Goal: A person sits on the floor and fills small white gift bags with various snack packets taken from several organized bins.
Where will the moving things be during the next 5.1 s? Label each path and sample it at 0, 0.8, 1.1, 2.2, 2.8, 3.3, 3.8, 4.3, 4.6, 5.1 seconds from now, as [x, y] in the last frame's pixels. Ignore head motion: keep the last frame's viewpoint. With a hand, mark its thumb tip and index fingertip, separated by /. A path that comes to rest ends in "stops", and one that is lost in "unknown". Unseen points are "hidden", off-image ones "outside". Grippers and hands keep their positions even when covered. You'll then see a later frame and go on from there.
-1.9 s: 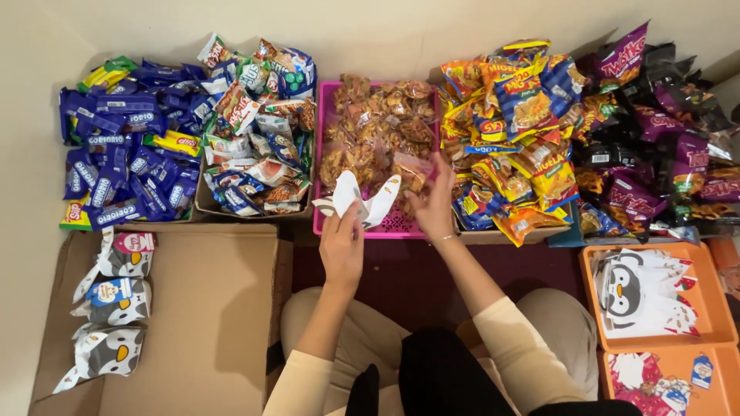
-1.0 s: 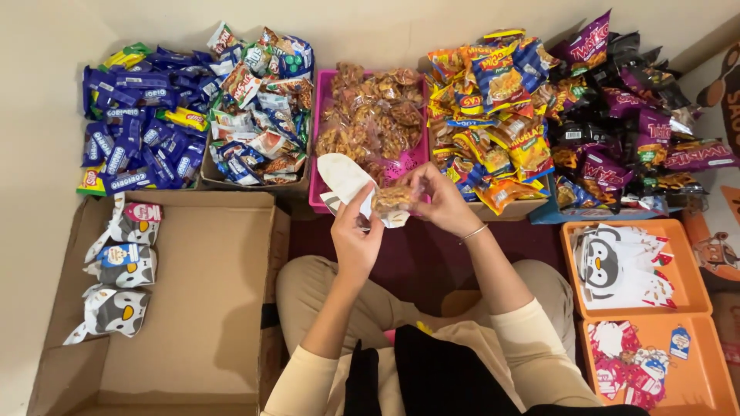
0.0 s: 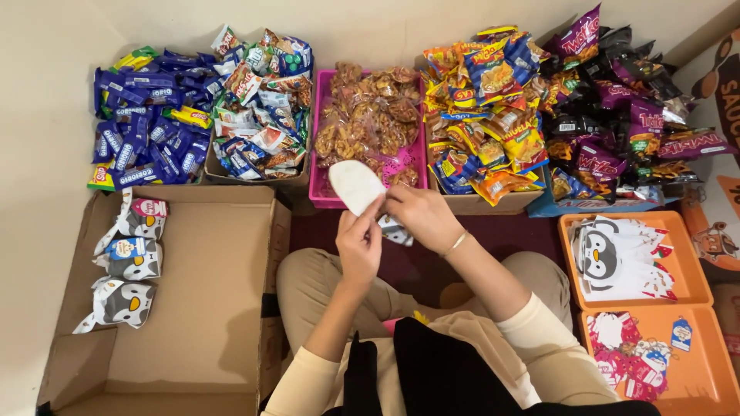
white penguin gift bag: [375, 208] [325, 191] [297, 182] [290, 169] [360, 200] [368, 211] [357, 207] [348, 194] [329, 174] [224, 149]
green and white snack packet: hidden hidden hidden [319, 154] [366, 207] hidden hidden hidden hidden [227, 157]
left hand: [374, 219]/[382, 196] [310, 201]/[311, 172] [285, 198]/[274, 170] [297, 183]/[285, 151] [357, 220]/[360, 189] [363, 224]/[365, 195] [343, 208]/[344, 178] [343, 204]/[347, 172] [341, 201]/[346, 168] [216, 166]/[198, 132]
right hand: [393, 207]/[394, 211] [323, 148]/[320, 149] [292, 129]/[283, 119] [330, 166]/[342, 130] [373, 198]/[367, 200] [379, 200]/[374, 207] [378, 250]/[363, 208] [373, 212]/[366, 212] [365, 221]/[351, 189] [260, 124]/[250, 105]

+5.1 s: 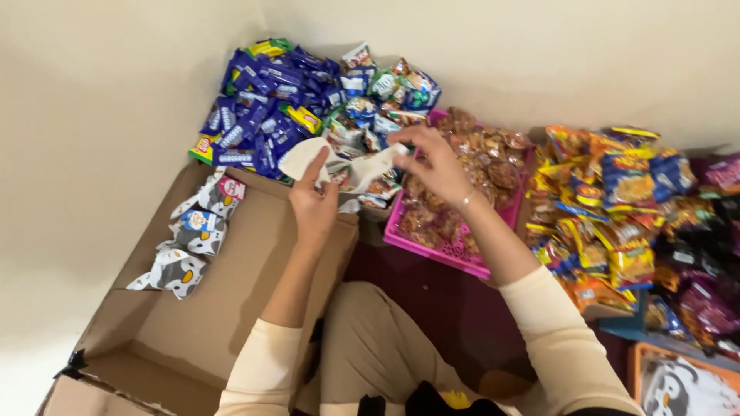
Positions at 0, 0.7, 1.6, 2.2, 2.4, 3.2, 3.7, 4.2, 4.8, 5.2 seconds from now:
white penguin gift bag: [345, 172] [293, 149] [354, 166] [440, 236] [460, 254] [488, 299] [519, 329] [603, 394] outside outside
green and white snack packet: [342, 179] [288, 154] [347, 169] [447, 244] [455, 254] [488, 292] [509, 315] hidden hidden hidden
blue cookie packet: hidden hidden [413, 106] [504, 240] [517, 267] [494, 304] [511, 335] [595, 401] outside outside
left hand: [327, 184]/[326, 148] [280, 168]/[271, 132] [336, 181]/[335, 144] [441, 250]/[455, 218] [464, 276]/[481, 248] [487, 314]/[512, 295] [495, 306]/[516, 290] outside/[624, 366] outside outside
right hand: [391, 162]/[388, 141] [296, 120]/[291, 95] [400, 127]/[399, 114] [497, 241]/[546, 199] [522, 269]/[544, 247] [495, 322]/[503, 310] [547, 358]/[563, 335] [632, 414]/[647, 400] outside outside

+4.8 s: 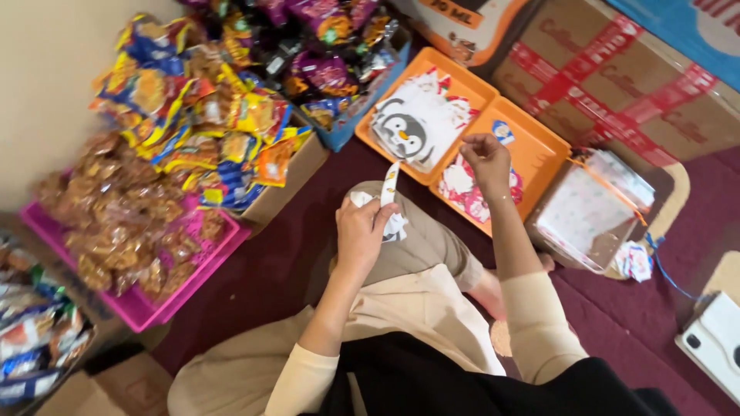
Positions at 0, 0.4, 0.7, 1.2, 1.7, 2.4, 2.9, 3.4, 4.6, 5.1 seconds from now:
white penguin gift bag: [386, 216] [404, 206] [404, 207] [401, 207] [401, 208] [376, 216] [302, 248] [251, 291] [252, 313] [247, 317]
blue cookie packet: [345, 248] [384, 232] [410, 222] [405, 223] [405, 223] [380, 230] [309, 258] hidden hidden hidden
pink gift tag: hidden hidden hidden hidden hidden hidden [365, 180] [264, 270] [244, 278] [246, 282]
left hand: [397, 205]/[388, 220] [416, 207]/[415, 216] [414, 205]/[417, 207] [405, 208]/[408, 204] [405, 209]/[407, 204] [383, 214]/[376, 212] [307, 229]/[297, 235] [260, 272]/[250, 270] [256, 281]/[249, 282] [252, 286]/[233, 273]
right hand: [461, 149]/[465, 138] [449, 184]/[454, 171] [449, 185]/[453, 168] [477, 175]/[480, 170] [460, 183]/[462, 182] [459, 134]/[448, 138] [351, 171]/[357, 160] [251, 254]/[252, 238] [250, 263]/[250, 261] [241, 305]/[229, 303]

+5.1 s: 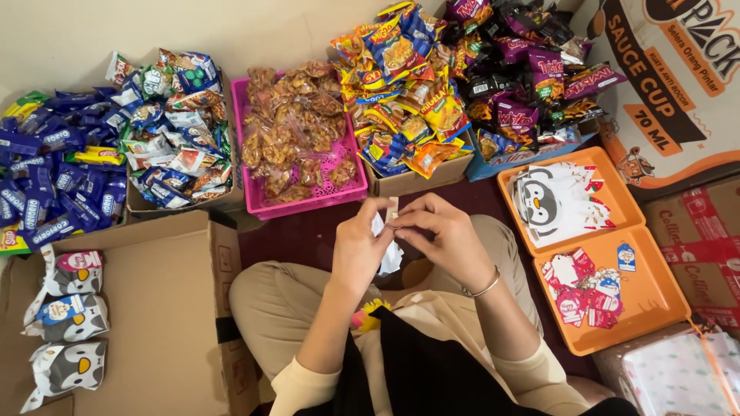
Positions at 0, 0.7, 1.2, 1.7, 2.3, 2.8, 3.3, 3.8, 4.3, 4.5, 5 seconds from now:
white penguin gift bag: [387, 245] [375, 229] [360, 208] [371, 226] [357, 215] [340, 206] [345, 214] [343, 217] [348, 213] [350, 217] [363, 236]
blue cookie packet: hidden hidden [361, 205] [372, 233] [349, 220] [344, 211] [341, 216] [348, 215] [353, 211] hidden hidden
pink gift tag: [399, 220] [395, 226] hidden hidden [396, 201] [386, 199] [376, 198] [376, 200] hidden hidden hidden
left hand: [397, 227]/[395, 207] [393, 213]/[379, 208] [309, 198]/[254, 179] [359, 204]/[363, 176] [337, 177]/[343, 189] [323, 170]/[333, 182] [327, 173]/[338, 184] [326, 175]/[336, 183] [331, 183]/[339, 181] [331, 183]/[339, 174] [368, 221]/[356, 218]
right hand: [398, 232]/[394, 224] [391, 199]/[389, 194] [423, 174]/[428, 171] [379, 196]/[383, 191] [382, 204]/[385, 198] [364, 239]/[365, 222] [369, 201]/[366, 194] [359, 229]/[382, 185] [337, 214]/[340, 201] [346, 206]/[348, 200] [366, 186]/[371, 183]

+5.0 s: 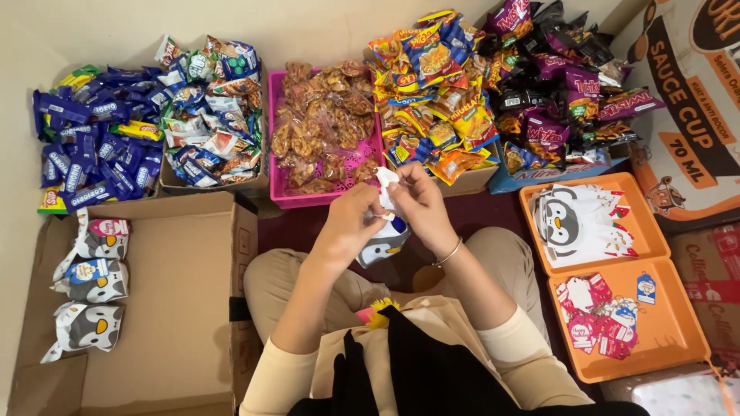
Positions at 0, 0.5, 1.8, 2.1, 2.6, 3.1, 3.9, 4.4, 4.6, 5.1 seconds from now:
white penguin gift bag: [383, 233] [388, 225] [361, 224] [365, 246] [316, 248] [198, 256] [118, 294] [51, 302] [57, 334] [71, 365]
pink gift tag: hidden hidden [377, 191] [368, 222] [295, 230] [222, 239] [143, 297] [75, 307] [90, 325] [81, 354]
left hand: [389, 219]/[379, 214] [384, 214]/[381, 213] [333, 184]/[342, 190] [390, 239]/[374, 201] [329, 213]/[327, 218] [260, 209]/[258, 219] [245, 222]/[232, 227] [204, 261]/[182, 256] [162, 295]/[148, 290] [105, 353]/[96, 356]
right hand: [392, 184]/[397, 182] [386, 213]/[395, 188] [397, 210]/[396, 209] [375, 206]/[376, 203] [351, 220]/[339, 218] [299, 232]/[285, 201] [241, 213]/[247, 214] [200, 213]/[202, 217] [178, 247]/[172, 240] [256, 210]/[251, 207]

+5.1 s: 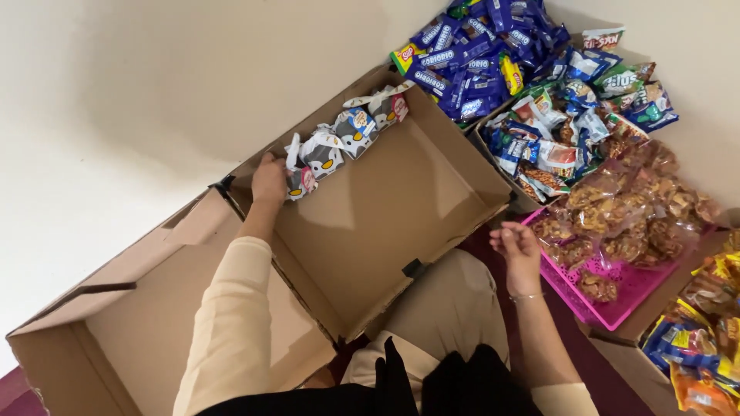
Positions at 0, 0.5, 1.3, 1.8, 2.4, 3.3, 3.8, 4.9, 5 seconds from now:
white penguin gift bag: [297, 179] [298, 179] hidden hidden hidden hidden [311, 205] stops
pink gift tag: [308, 179] [304, 179] hidden hidden hidden hidden [324, 206] stops
white penguin gift bag: outside outside outside outside outside outside [645, 414] [588, 358] [578, 356]
left hand: [293, 173]/[286, 168] [284, 163]/[282, 165] [527, 276]/[537, 280] [503, 320]/[503, 319] [501, 315]/[497, 314] outside [630, 392]/[610, 383] [573, 355]/[582, 356] [556, 359]/[571, 359]
right hand: [506, 230]/[505, 223] [543, 284]/[542, 277] outside outside outside outside [633, 415]/[652, 410] [566, 366]/[565, 358] [574, 365]/[570, 359]

